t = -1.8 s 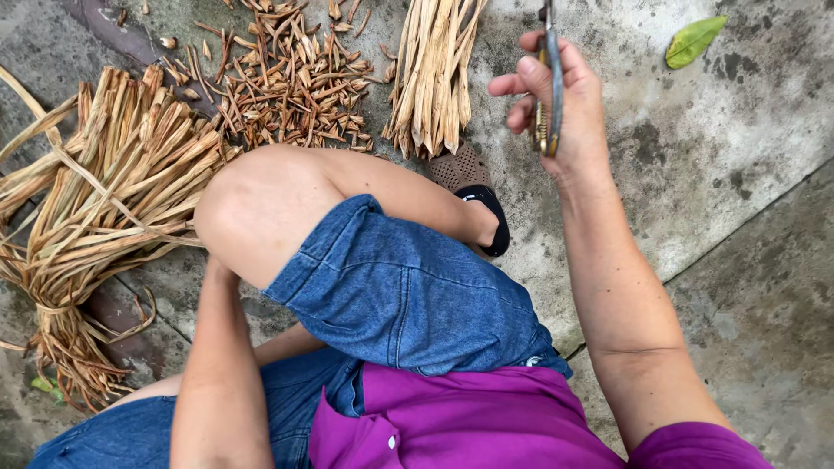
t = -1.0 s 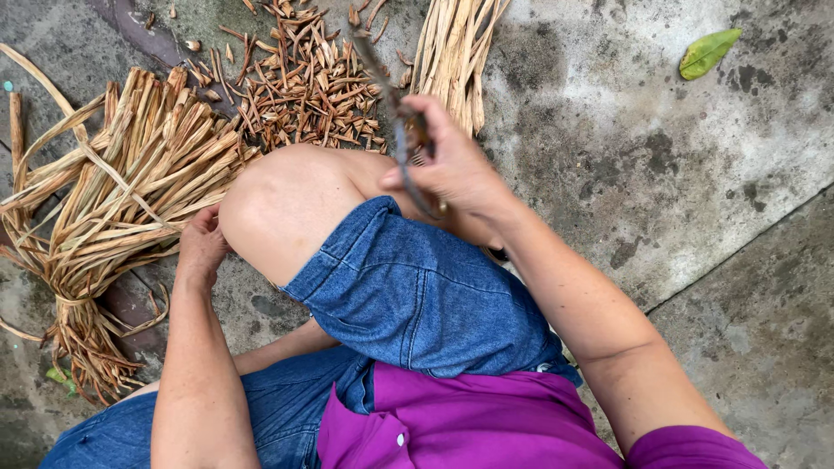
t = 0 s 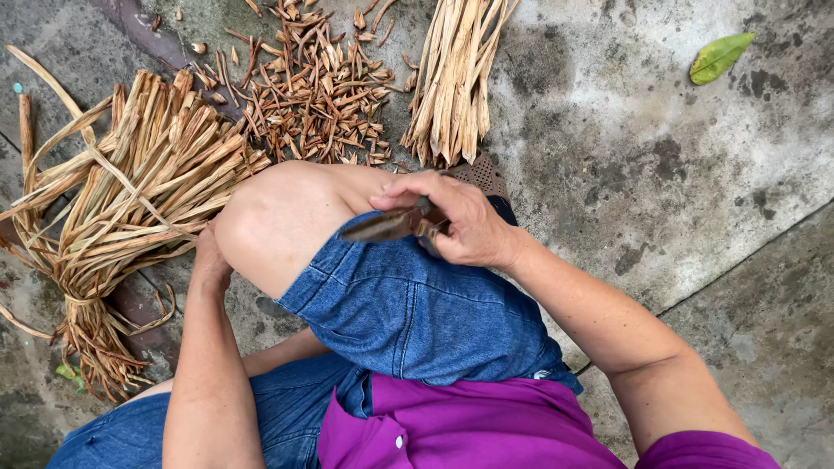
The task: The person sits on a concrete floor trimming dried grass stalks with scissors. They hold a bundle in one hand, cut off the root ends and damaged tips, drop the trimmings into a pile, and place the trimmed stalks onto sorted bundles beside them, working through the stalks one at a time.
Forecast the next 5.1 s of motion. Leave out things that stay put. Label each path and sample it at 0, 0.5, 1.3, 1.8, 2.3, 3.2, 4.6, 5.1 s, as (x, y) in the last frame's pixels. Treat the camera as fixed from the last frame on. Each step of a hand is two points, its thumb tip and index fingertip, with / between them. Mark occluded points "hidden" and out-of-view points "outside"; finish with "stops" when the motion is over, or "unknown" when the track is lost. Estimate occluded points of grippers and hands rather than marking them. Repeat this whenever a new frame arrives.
metal scissors: (410, 224) (498, 128) (449, 85) (526, 60) (426, 86) (246, 134) (331, 218) (293, 211)
large bundle of dried stalks: (124, 208) (124, 208) (124, 208) (124, 208) (124, 208) (124, 208) (124, 208) (47, 200)
left hand: (246, 220)/(248, 210) (247, 226)/(245, 214) (161, 185)/(158, 170) unknown
right hand: (430, 224)/(403, 185) (456, 171)/(467, 133) (424, 92)/(419, 84) (483, 56)/(501, 38) (376, 55)/(376, 42) (263, 164)/(250, 165) (344, 218)/(334, 204) (302, 210)/(295, 196)

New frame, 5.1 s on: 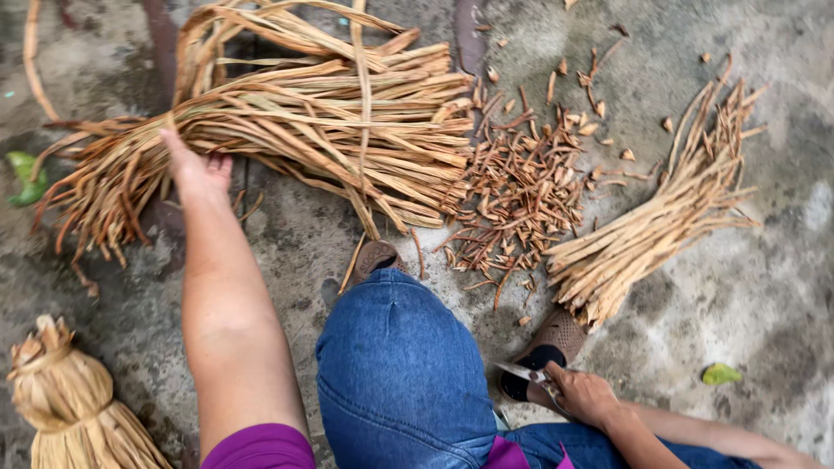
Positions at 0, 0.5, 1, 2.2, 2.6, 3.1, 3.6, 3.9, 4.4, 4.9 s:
metal scissors: (540, 378) (567, 392) outside outside outside outside outside outside outside outside
large bundle of dried stalks: (280, 120) (286, 125) (590, 223) (707, 335) (696, 327) (670, 337) (664, 348) (668, 364) (669, 449) (625, 455)
left hand: (141, 103)/(192, 109) (174, 133)/(193, 99) outside outside outside outside outside outside outside/(795, 461) (585, 375)/(577, 353)
right hand: (557, 393)/(555, 373) (575, 398)/(574, 380) outside outside outside outside outside outside outside outside

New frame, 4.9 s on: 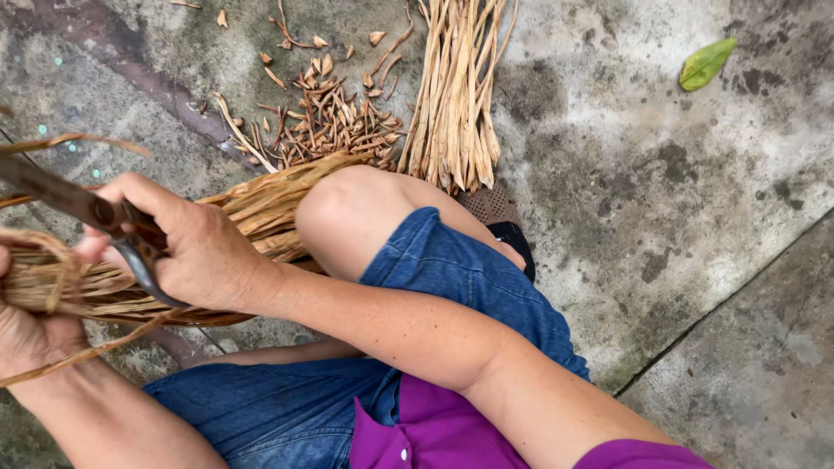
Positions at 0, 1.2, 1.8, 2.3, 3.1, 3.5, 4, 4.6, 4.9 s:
metal scissors: (107, 216) (257, 111) (291, 51) (198, 16) (253, 38) (279, 70) outside (245, 86) (232, 146)
large bundle of dried stalks: (130, 267) (119, 257) (120, 268) (158, 255) stops
single dried stalk: hidden hidden hidden hidden hidden hidden (272, 144) (262, 197) (250, 195)
left hand: (27, 256)/(29, 246) outside (41, 348)/(59, 321) (58, 423)/(55, 444) (243, 212)/(247, 213) (286, 221)/(280, 211) (255, 211)/(242, 172) (223, 173)/(186, 130) (201, 172)/(146, 132)
right hand: (102, 268)/(110, 242) (214, 138)/(214, 100) (257, 111)/(259, 72) (193, 79)/(188, 37) (252, 86)/(244, 56) (286, 117)/(275, 90) (252, 69)/(255, 18) (232, 153)/(203, 68) (243, 216)/(214, 110)

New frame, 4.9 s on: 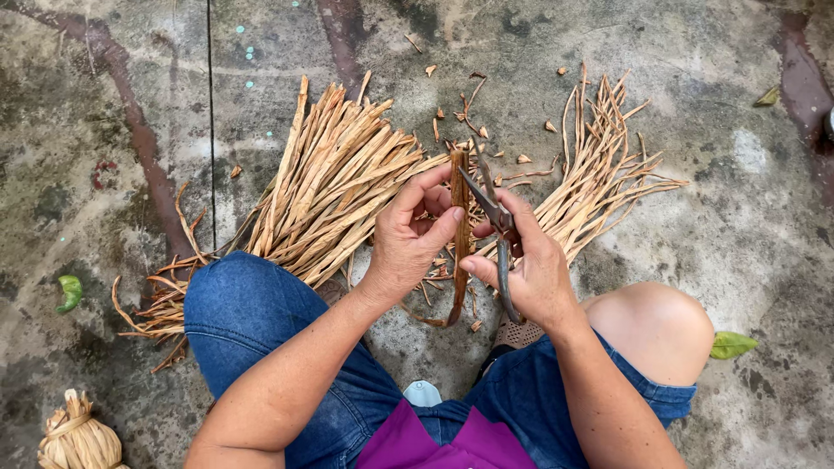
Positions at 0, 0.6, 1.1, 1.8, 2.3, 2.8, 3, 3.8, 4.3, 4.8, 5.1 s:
metal scissors: (496, 219) (486, 224) (479, 229) (530, 210) (473, 214) (463, 221) (464, 225) (465, 222) (527, 189) (468, 211) (532, 200)
large bundle of dried stalks: (306, 208) (306, 208) (306, 208) (306, 208) (281, 206) (299, 228) (293, 235) (301, 213) (319, 262) stops
single dried stalk: (461, 248) (463, 254) (457, 259) (139, 225) (108, 326) (108, 326) (108, 326) hidden hidden hidden hidden
small handful of dried stalks: hidden hidden hidden hidden hidden hidden hidden (313, 183) (414, 241) (428, 244) (424, 241)
left hand: (457, 215)/(450, 169) (458, 226)/(454, 187) (454, 229)/(453, 203) (44, 147)/(36, 130) (285, 249)/(238, 218) (286, 282)/(281, 267) (283, 279)/(275, 257) (315, 213)/(306, 208) (396, 297)/(405, 271) (439, 218)/(439, 194) (438, 207)/(444, 197)
right hand: (463, 264)/(500, 189) (449, 266)/(487, 193) (450, 262)/(472, 215) (499, 230)/(503, 208) (449, 233)/(456, 208) (439, 240)/(448, 212) (439, 245)/(449, 216) (439, 244)/(450, 215) (506, 211)/(485, 176) (427, 252)/(438, 208) (475, 227)/(486, 201)

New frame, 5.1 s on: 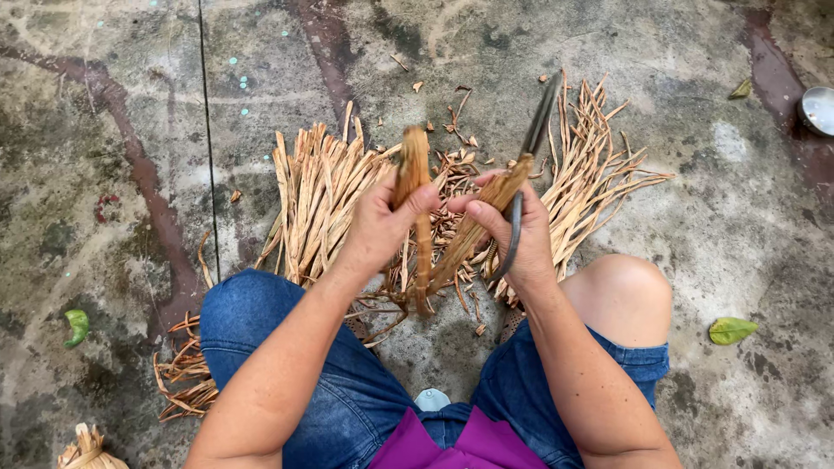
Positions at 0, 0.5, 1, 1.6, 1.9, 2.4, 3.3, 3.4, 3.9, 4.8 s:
metal scissors: (521, 176) (564, 178) (518, 189) (528, 185) (478, 206) (463, 214) (514, 189) (515, 192) (534, 191) (458, 219)
small handful of dried stalks: (424, 224) (449, 238) (453, 244) (435, 242) (420, 232) (416, 236) (438, 254) (439, 254) (438, 240) (412, 231)
left hand: (434, 190)/(439, 182) (466, 226)/(462, 212) (477, 244)/(470, 217) (455, 227)/(461, 210) (439, 213)/(440, 197) (437, 217)/(436, 202) (471, 267)/(465, 231) (470, 267)/(466, 235) (461, 237)/(465, 221) (435, 212)/(429, 195)
right hand: (471, 206)/(479, 182) (504, 201)/(527, 166) (475, 215)/(496, 185) (476, 220)/(498, 170) (445, 251)/(469, 185) (434, 257)/(469, 192) (471, 227)/(488, 185) (472, 229)/(490, 186) (485, 220)/(507, 184) (429, 256)/(456, 204)

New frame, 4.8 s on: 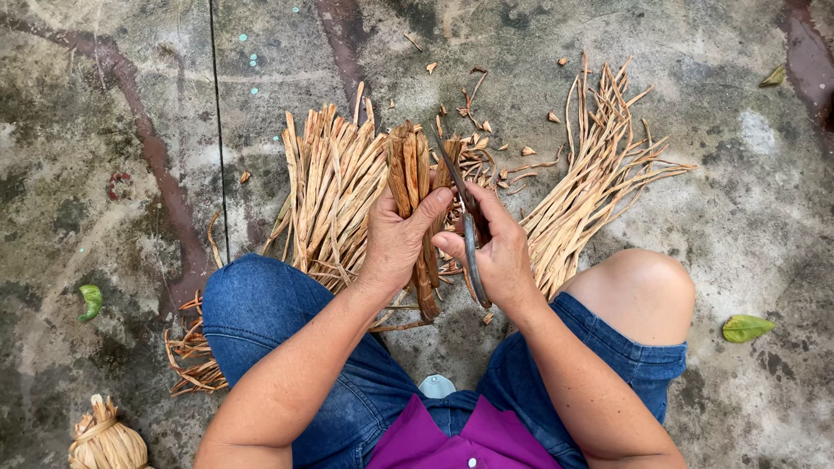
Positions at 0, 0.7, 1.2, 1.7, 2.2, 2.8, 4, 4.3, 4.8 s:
metal scissors: (465, 203) (528, 209) (523, 189) (523, 186) (468, 205) (472, 214) (505, 195) (476, 209) (461, 212)
small handful of dried stalks: (417, 215) (438, 224) (457, 237) (437, 229) (414, 217) (424, 238) (426, 232) (414, 228) (412, 222)
left hand: (441, 196)/(436, 178) (467, 213)/(455, 180) (475, 225)/(468, 162) (462, 216)/(461, 193) (435, 195)/(428, 167) (433, 200)/(442, 186) (428, 195)/(444, 192) (420, 189)/(424, 186) (428, 199)/(424, 183)
right hand: (434, 241)/(463, 188) (474, 223)/(495, 191) (481, 210)/(505, 177) (478, 210)/(499, 173) (440, 246)/(471, 187) (445, 239)/(459, 193) (468, 219)/(484, 184) (446, 237)/(467, 187) (442, 245)/(443, 204)

